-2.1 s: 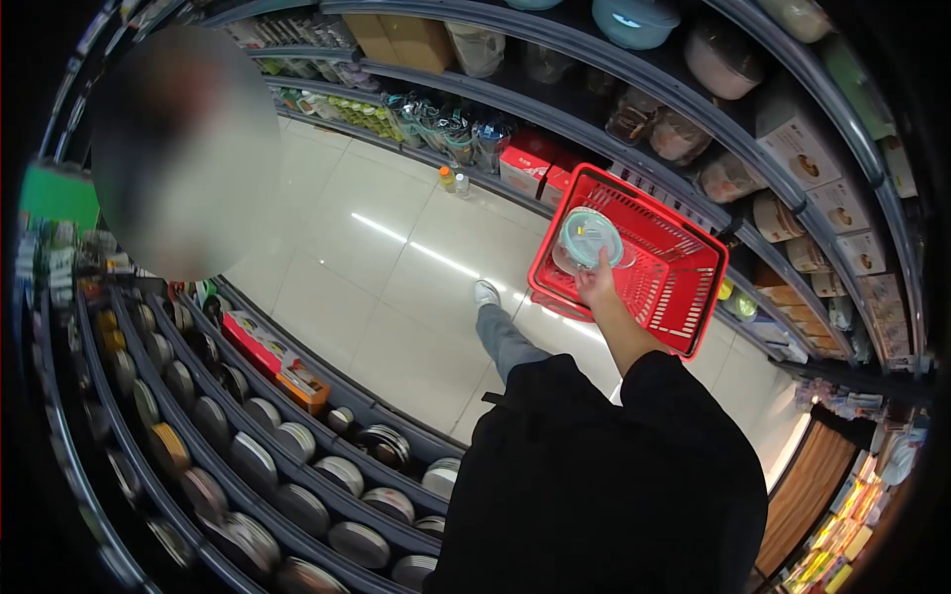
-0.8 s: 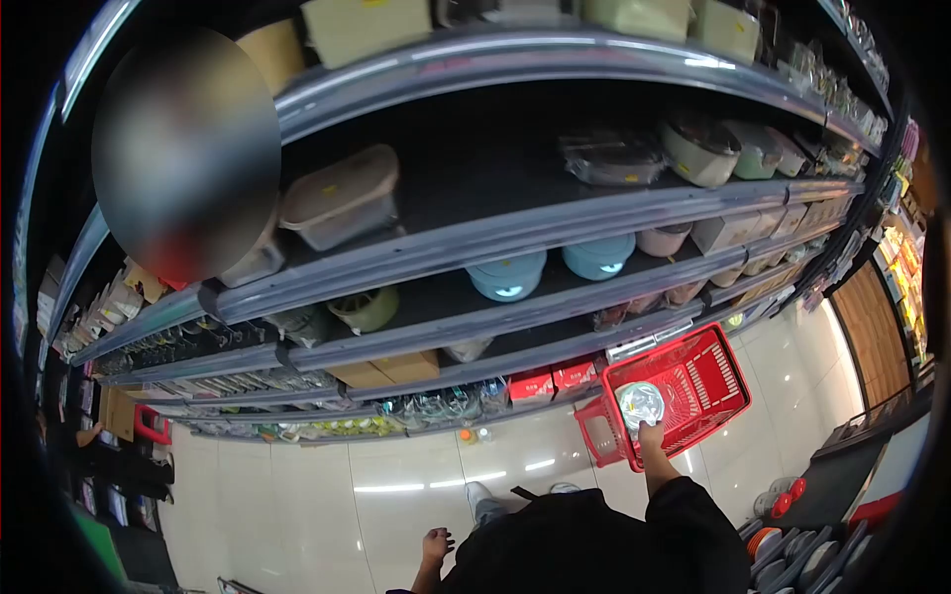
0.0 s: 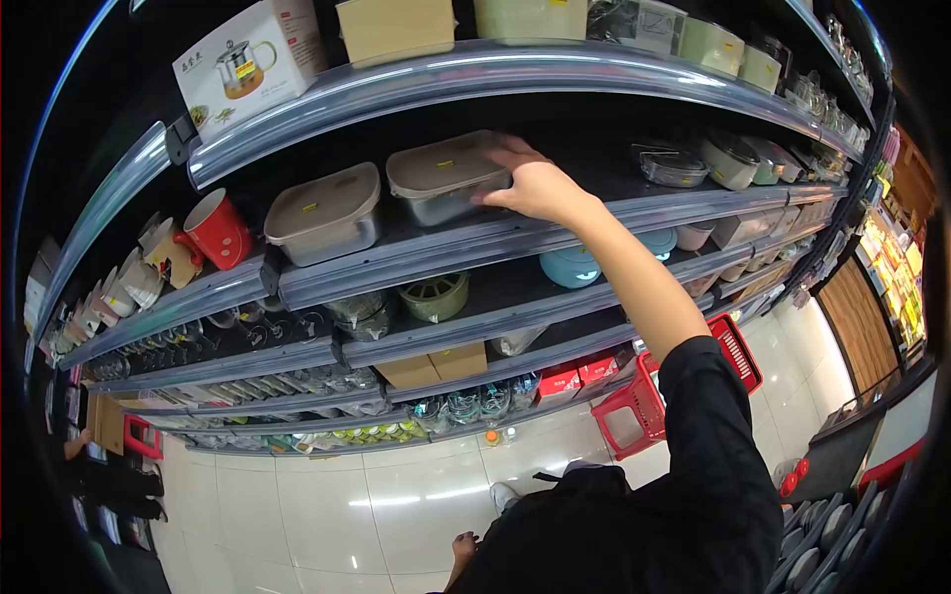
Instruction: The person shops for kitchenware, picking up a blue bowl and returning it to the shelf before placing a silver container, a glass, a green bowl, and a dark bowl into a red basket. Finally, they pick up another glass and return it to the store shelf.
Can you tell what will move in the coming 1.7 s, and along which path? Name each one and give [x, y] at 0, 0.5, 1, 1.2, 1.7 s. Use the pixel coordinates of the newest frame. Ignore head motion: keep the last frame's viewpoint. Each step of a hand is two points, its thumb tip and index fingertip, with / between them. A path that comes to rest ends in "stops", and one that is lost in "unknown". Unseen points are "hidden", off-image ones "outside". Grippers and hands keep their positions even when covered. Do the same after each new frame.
steel container with beige lid: [449, 177] [493, 150] [746, 320] [750, 343] [714, 367]
left hand: [470, 531]/[470, 533] [478, 505]/[477, 506] [564, 466]/[564, 465] [625, 456]/[623, 456] [653, 481]/[650, 483]
right hand: [489, 192]/[490, 147] [598, 199]/[597, 166] [772, 349]/[779, 327] [768, 359]/[773, 347] [730, 368]/[733, 364]

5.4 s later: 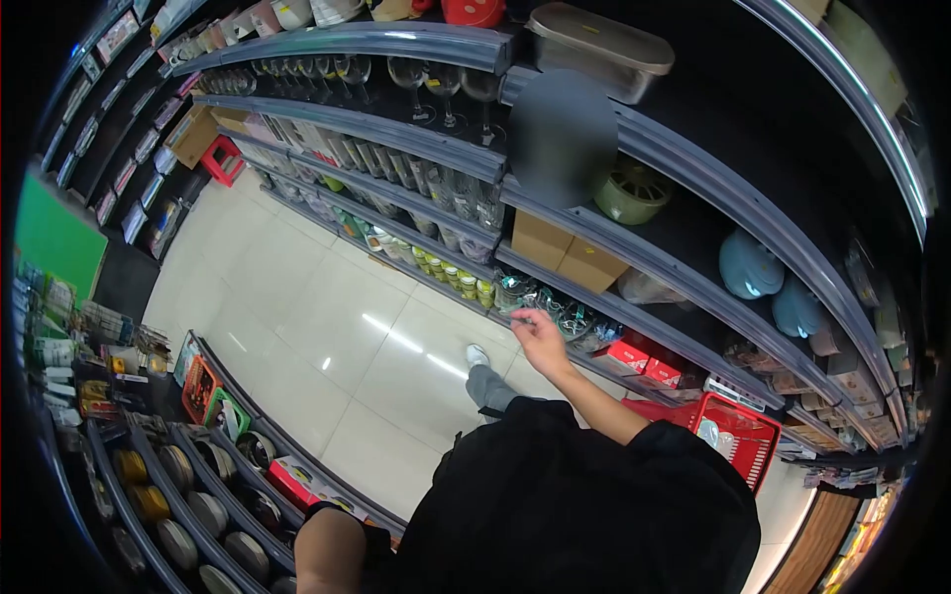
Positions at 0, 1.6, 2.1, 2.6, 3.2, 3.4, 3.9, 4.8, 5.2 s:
steel container with beige lid: [600, 50] [600, 50] [610, 43] [622, 36] [458, 125] [352, 173] [376, 240] [689, 497] [736, 504]

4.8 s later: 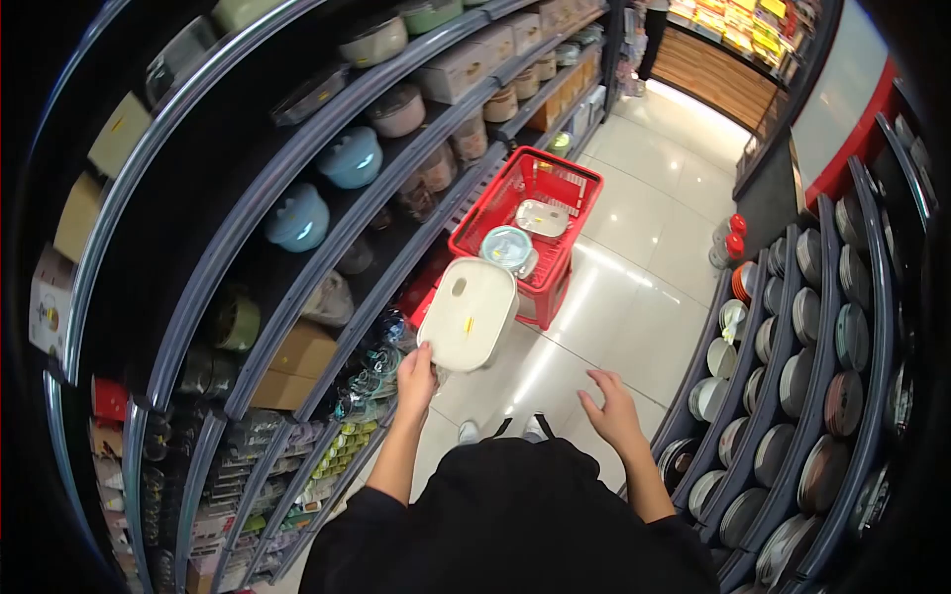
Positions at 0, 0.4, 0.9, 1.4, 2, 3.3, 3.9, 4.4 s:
steel container with beige lid: [468, 313] [541, 225] [548, 189] [542, 206] stops
left hand: [425, 343]/[437, 360] [527, 248]/[535, 259] [551, 205]/[560, 210] [549, 224]/[555, 225] [565, 213]/[562, 223] [589, 391]/[593, 395] [594, 450]/[598, 450] [604, 432]/[607, 435]
right hand: [584, 396]/[591, 374] [632, 425]/[644, 416] [656, 352]/[662, 352] [674, 258]/[673, 259] [664, 177]/[660, 178] [649, 282]/[646, 284] [604, 335]/[605, 330] [616, 313]/[613, 313]

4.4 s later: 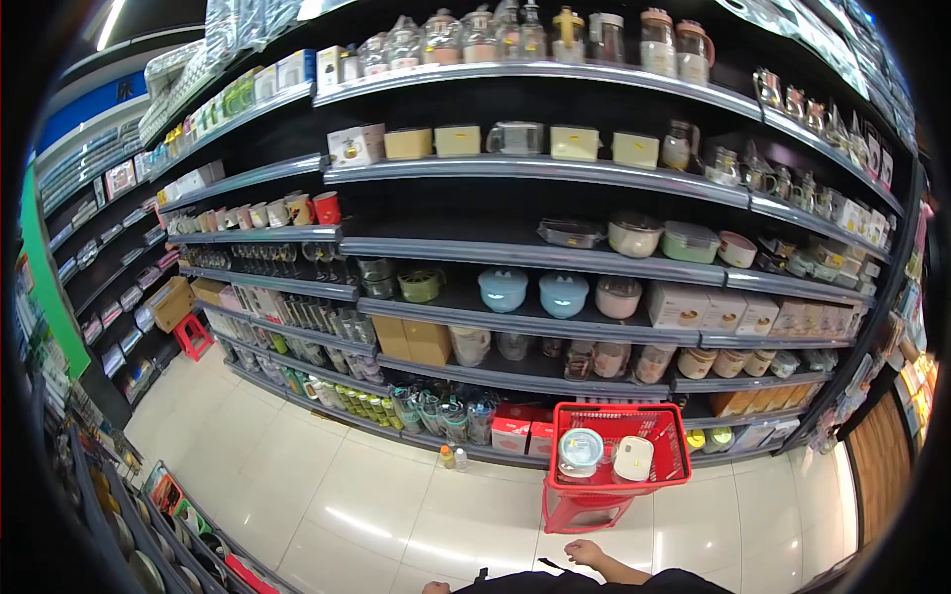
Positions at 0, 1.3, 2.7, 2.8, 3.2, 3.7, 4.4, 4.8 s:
bowl with dark spoked lid: [374, 269] [374, 269] [374, 269] [374, 269] [374, 269] [373, 269] [354, 285] [336, 433]
left hand: [448, 583]/[447, 587] outside [330, 559]/[334, 566] [323, 543]/[327, 551] [310, 514]/[315, 522] [309, 513]/[314, 522] [316, 553]/[320, 558] [321, 566]/[327, 570]
right hand: [564, 550]/[565, 550] outside [370, 396]/[371, 398] [359, 360]/[359, 362] [371, 275]/[363, 280] [369, 271]/[365, 271] [353, 301]/[349, 305] [348, 462]/[346, 467]

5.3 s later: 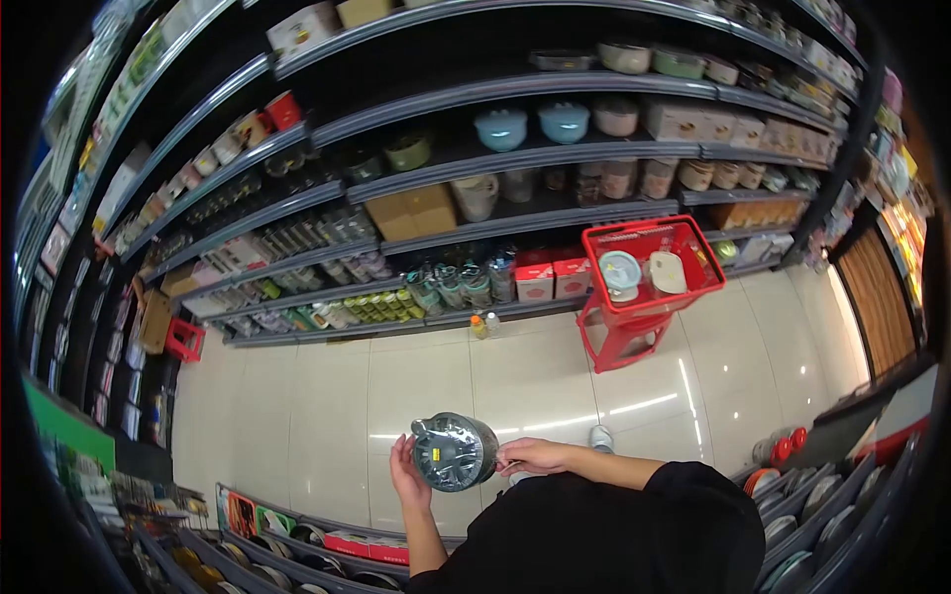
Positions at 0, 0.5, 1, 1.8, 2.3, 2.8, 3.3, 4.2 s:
bowl with dark spoked lid: [453, 451] [615, 400] [697, 385] [682, 252] [670, 269] stops
left hand: [393, 450]/[404, 437] [583, 383]/[581, 373] [674, 373]/[669, 374] [664, 249]/[659, 250] [654, 267]/[644, 269] [648, 264]/[643, 269] [622, 387]/[611, 397] [485, 433]/[485, 434]
right hand: [502, 454]/[504, 464] [654, 405]/[657, 414] [729, 375]/[727, 385] [748, 323]/[735, 333] [731, 390]/[725, 400] [730, 346]/[726, 350] [710, 428]/[706, 430] [593, 455]/[596, 458]

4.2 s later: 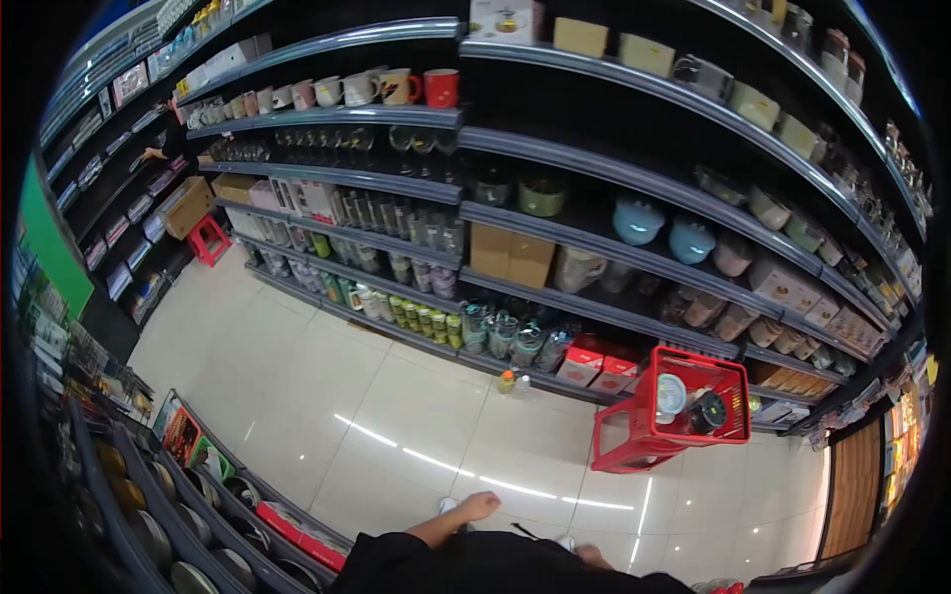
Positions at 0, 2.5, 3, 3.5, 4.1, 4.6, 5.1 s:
bowl with green spoked lid: [542, 196] [542, 196] hidden hidden [377, 328] [394, 447] [594, 439]

